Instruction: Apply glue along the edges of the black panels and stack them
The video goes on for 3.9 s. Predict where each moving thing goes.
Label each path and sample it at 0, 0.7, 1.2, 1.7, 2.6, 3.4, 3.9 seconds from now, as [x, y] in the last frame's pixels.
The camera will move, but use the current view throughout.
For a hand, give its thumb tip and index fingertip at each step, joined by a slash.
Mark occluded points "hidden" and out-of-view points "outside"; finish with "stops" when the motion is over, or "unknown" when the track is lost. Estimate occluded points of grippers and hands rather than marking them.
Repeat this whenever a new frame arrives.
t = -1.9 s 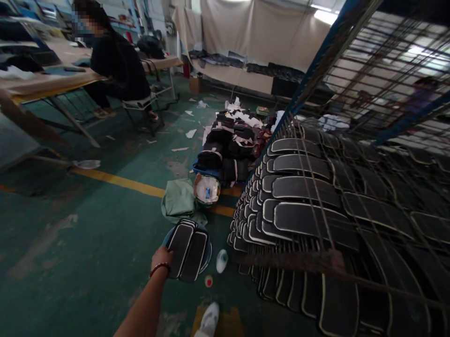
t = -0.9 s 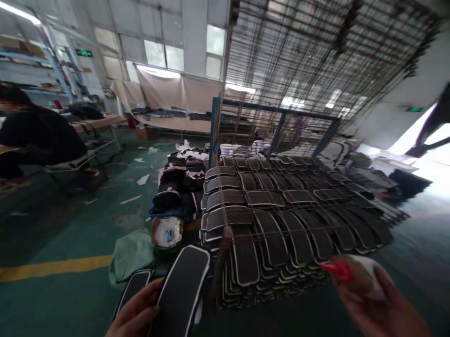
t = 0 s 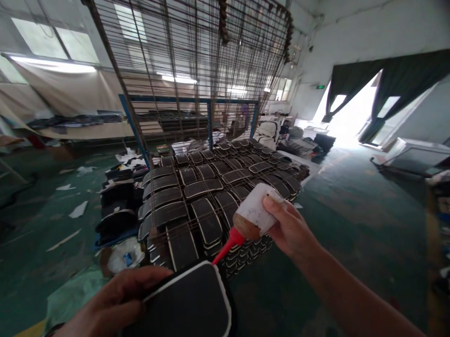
black panel with white edging: [184, 314] [175, 314] hidden hidden [167, 308] [156, 278] [165, 259]
glue bottle with red nozzle: [253, 217] [258, 229] [262, 233] [261, 221] [244, 255] [236, 279] [260, 242]
left hand: [144, 304]/[161, 275] [138, 297]/[159, 272] unknown
right hand: [264, 198]/[259, 197] [270, 213]/[263, 208] [276, 214]/[269, 212] [274, 208]/[267, 205] [260, 241]/[256, 228] [252, 270]/[247, 237] [278, 238]/[277, 218]

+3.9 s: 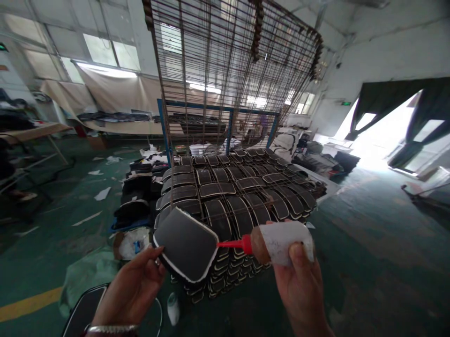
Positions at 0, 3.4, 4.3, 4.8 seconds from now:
black panel with white edging: [186, 244] [221, 245] [201, 277] [199, 271]
glue bottle with red nozzle: [276, 243] [251, 263] [278, 233] [279, 234]
left hand: [165, 249]/[160, 240] [194, 233]/[197, 221] [191, 277]/[208, 259] [193, 270]/[205, 251]
right hand: [295, 241]/[293, 224] [264, 244]/[248, 242] [295, 222]/[286, 217] [294, 224]/[288, 220]

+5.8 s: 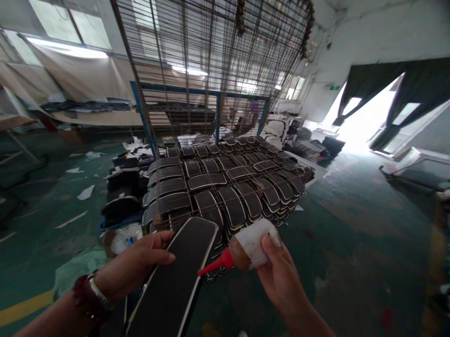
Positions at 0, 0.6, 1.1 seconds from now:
black panel with white edging: [173, 281] [167, 268] [164, 245]
glue bottle with red nozzle: [250, 246] [244, 262] [236, 260]
left hand: [180, 261]/[191, 243] [172, 241]/[181, 224] [159, 225]/[161, 215]
right hand: [265, 236]/[261, 228] [263, 259]/[256, 231] [251, 255]/[248, 233]

